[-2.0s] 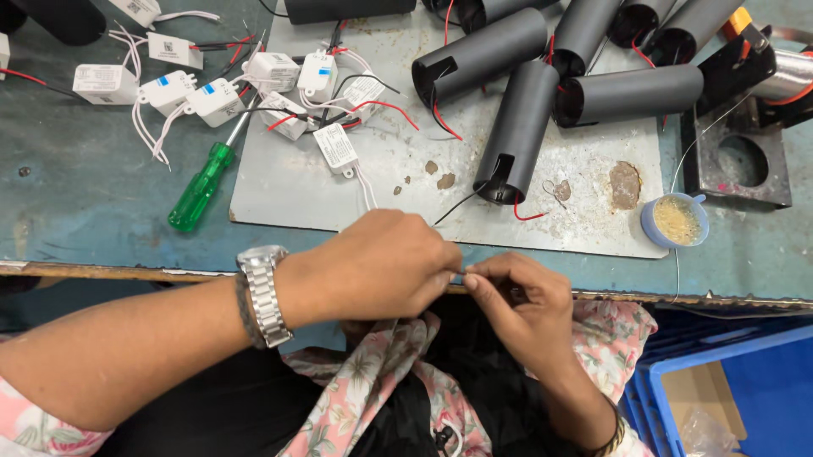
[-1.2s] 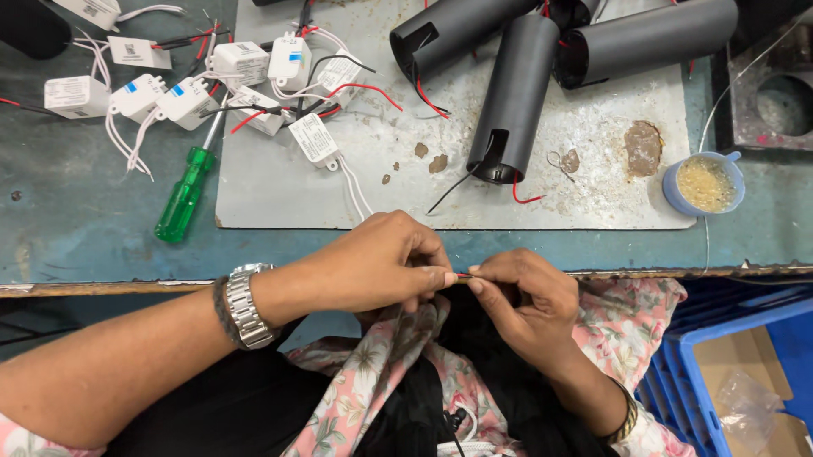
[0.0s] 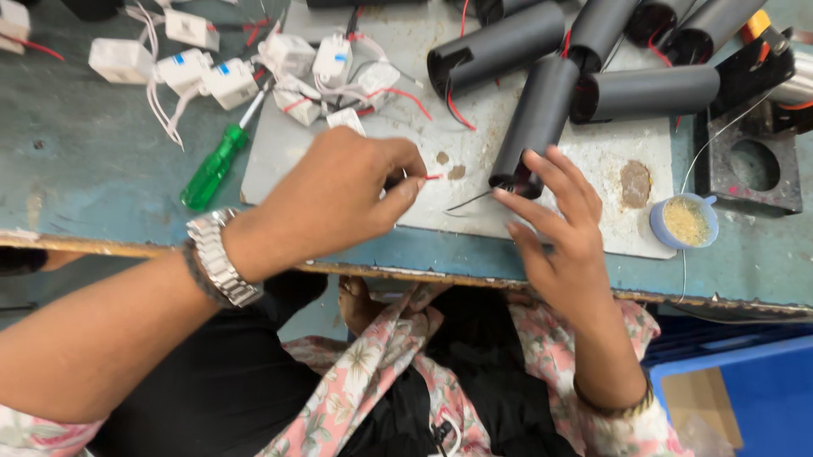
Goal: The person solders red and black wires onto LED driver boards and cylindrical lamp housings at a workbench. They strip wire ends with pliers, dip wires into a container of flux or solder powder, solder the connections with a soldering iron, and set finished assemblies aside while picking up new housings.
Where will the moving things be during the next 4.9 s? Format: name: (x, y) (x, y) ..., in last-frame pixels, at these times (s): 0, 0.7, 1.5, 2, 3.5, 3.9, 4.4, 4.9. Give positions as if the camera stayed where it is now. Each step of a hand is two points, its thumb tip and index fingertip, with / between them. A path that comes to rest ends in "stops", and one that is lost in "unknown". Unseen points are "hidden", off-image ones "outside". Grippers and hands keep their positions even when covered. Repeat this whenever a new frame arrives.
short red and black wire lead: (428, 179) (416, 153) (428, 177) (455, 200) (477, 245) (481, 246) (484, 249) (484, 254)
green-handled wire stripping pliers: hidden hidden hidden (742, 320) (477, 303) stops
left hand: (414, 186)/(416, 178) (411, 164)/(409, 155) (424, 185)/(415, 180) (447, 211)/(445, 200) (476, 257)/(478, 246) (474, 257)/(478, 253) (476, 256)/(480, 256) (478, 263)/(478, 258)
right hand: (515, 229)/(504, 199) outside/(795, 247) unknown

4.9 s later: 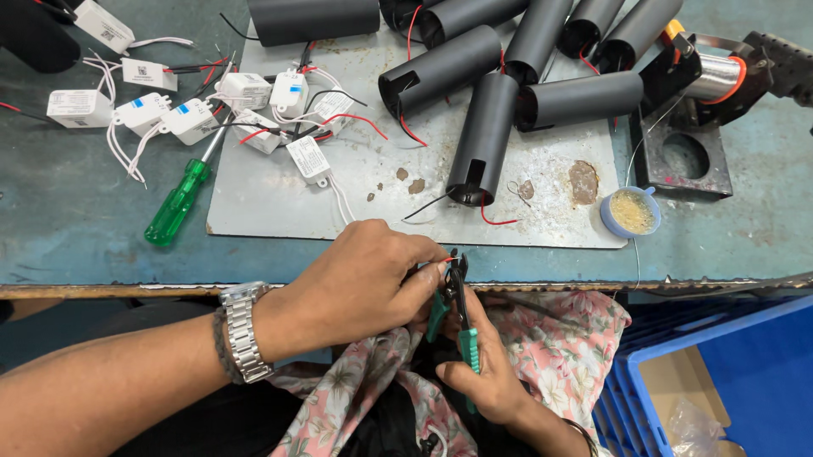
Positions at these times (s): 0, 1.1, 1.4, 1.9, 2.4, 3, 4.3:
short red and black wire lead: (447, 260) (437, 247) (420, 236) (391, 217) (364, 199) (371, 243) (413, 256)
green-handled wire stripping pliers: (456, 312) (502, 322) (790, 419) hidden hidden hidden hidden
small blue cup of flux: (630, 213) (630, 213) (630, 213) (630, 213) (630, 213) (607, 224) (459, 262)
left hand: (441, 269)/(443, 265) (427, 258)/(420, 252) (330, 149)/(330, 141) (332, 171)/(323, 164) (361, 209)/(353, 204) (380, 250)/(373, 242) (411, 264)/(412, 251)
right hand: (447, 373)/(449, 276) (484, 376)/(479, 291) (739, 359)/outside unknown

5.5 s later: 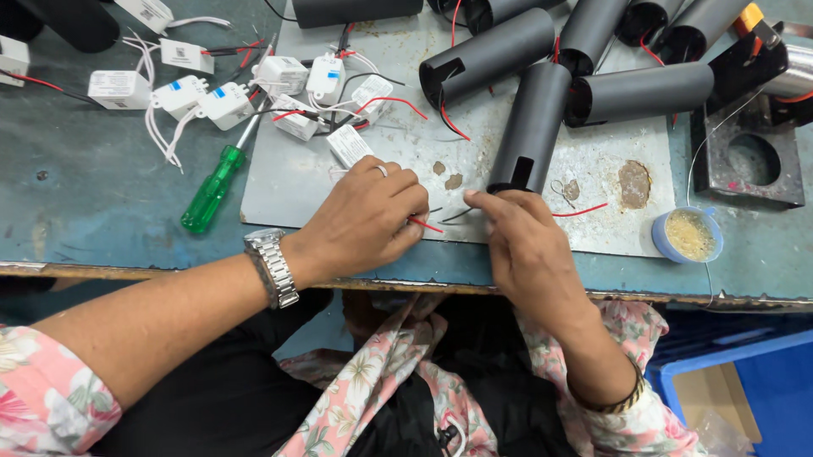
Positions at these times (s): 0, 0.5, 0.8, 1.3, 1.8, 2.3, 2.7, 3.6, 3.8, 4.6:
short red and black wire lead: (423, 225) (443, 268) (454, 273) (457, 269) (456, 266) (455, 265) (455, 264) (451, 262) (452, 263) (451, 256)
black cylindrical lamp housing: (530, 128) (543, 124) stops
left hand: (417, 229)/(416, 215) (436, 266)/(436, 249) (447, 273)/(449, 252) (449, 270)/(470, 241) (446, 270)/(472, 238) (446, 272)/(473, 235) (447, 271)/(472, 238) (444, 260)/(462, 239) (442, 259)/(462, 239) (445, 260)/(473, 233)
right hand: (493, 225)/(472, 191) (502, 222)/(503, 184) (498, 223)/(495, 184) (498, 224)/(495, 186) (542, 229)/(559, 196) (571, 244)/(605, 216) (576, 247)/(613, 217) (615, 251)/(671, 225) (654, 257)/(715, 235) (708, 261)/(717, 257)

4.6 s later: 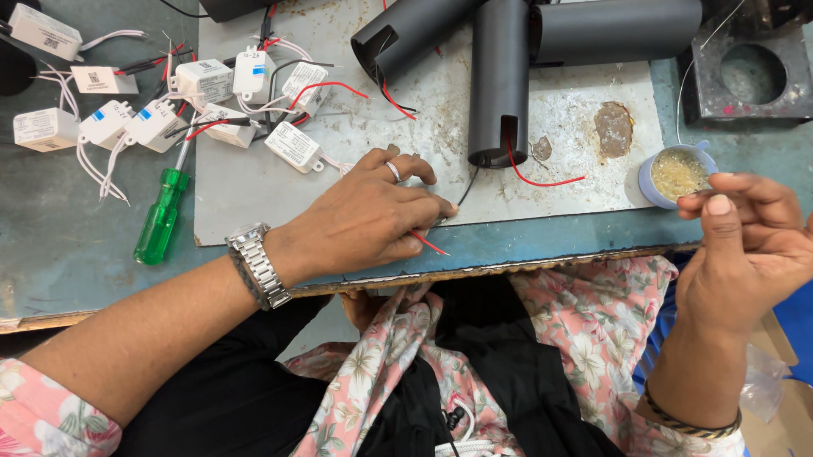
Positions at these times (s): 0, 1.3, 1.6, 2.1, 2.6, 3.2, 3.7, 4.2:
left hand: (419, 246)/(445, 212) (418, 248)/(445, 214) (418, 247)/(443, 213) (418, 249)/(443, 216) (420, 248)/(444, 214) (408, 250)/(418, 228) (408, 252)/(413, 231) (415, 248)/(441, 215)
right hand: (710, 199)/(719, 192) (712, 198)/(721, 190) (711, 199)/(719, 194) (723, 196)/(732, 186) (725, 197)/(734, 189) outside outside outside

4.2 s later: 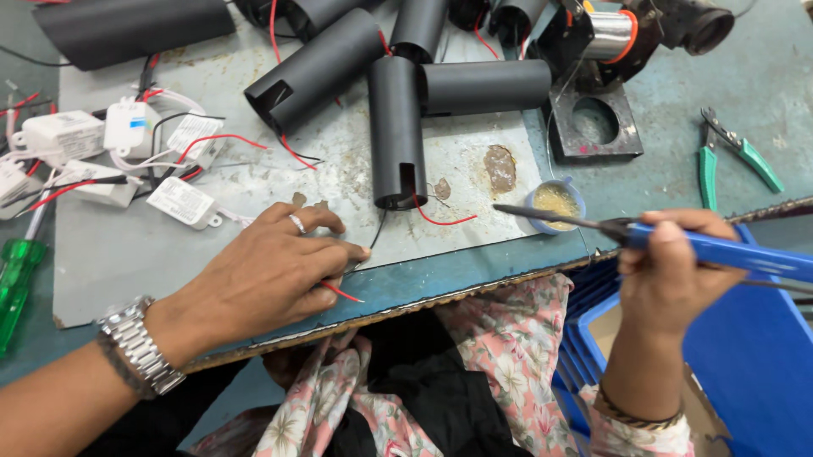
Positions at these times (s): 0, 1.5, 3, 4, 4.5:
short red and black wire lead: (339, 292) (358, 288) stops
blue-handled soldering iron: (654, 237) (641, 226) (532, 290) (533, 286) (522, 287)
left hand: (332, 295)/(356, 258) (346, 294)/(360, 261) (348, 287)/(359, 259) stops
right hand: (674, 225)/(660, 227) (666, 209)/(640, 221) (541, 283)/(540, 279) (541, 279)/(542, 276) (530, 279)/(531, 275)

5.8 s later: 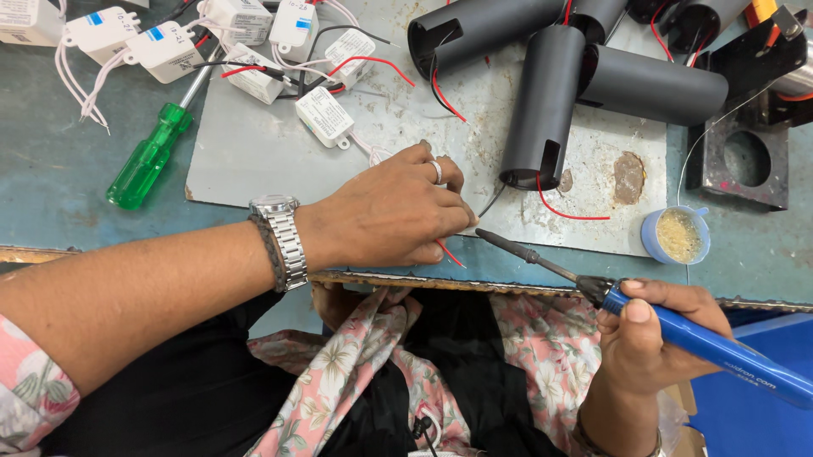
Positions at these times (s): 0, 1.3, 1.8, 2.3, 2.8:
small blue cup of flux: (675, 236) (675, 236) (675, 236) (664, 268) (505, 261)
blue-handled soldering iron: (621, 302) (775, 298) (763, 262) (776, 292) (586, 261)
left hand: (434, 255)/(455, 227) (427, 254)/(454, 225) (425, 256)/(444, 243) (439, 247)/(453, 238) (440, 252)/(428, 244)
right hand: (646, 297)/(640, 294) (748, 329)/(785, 311) (627, 255)/(745, 257) (608, 276)/(743, 300) (476, 288)/(555, 284)

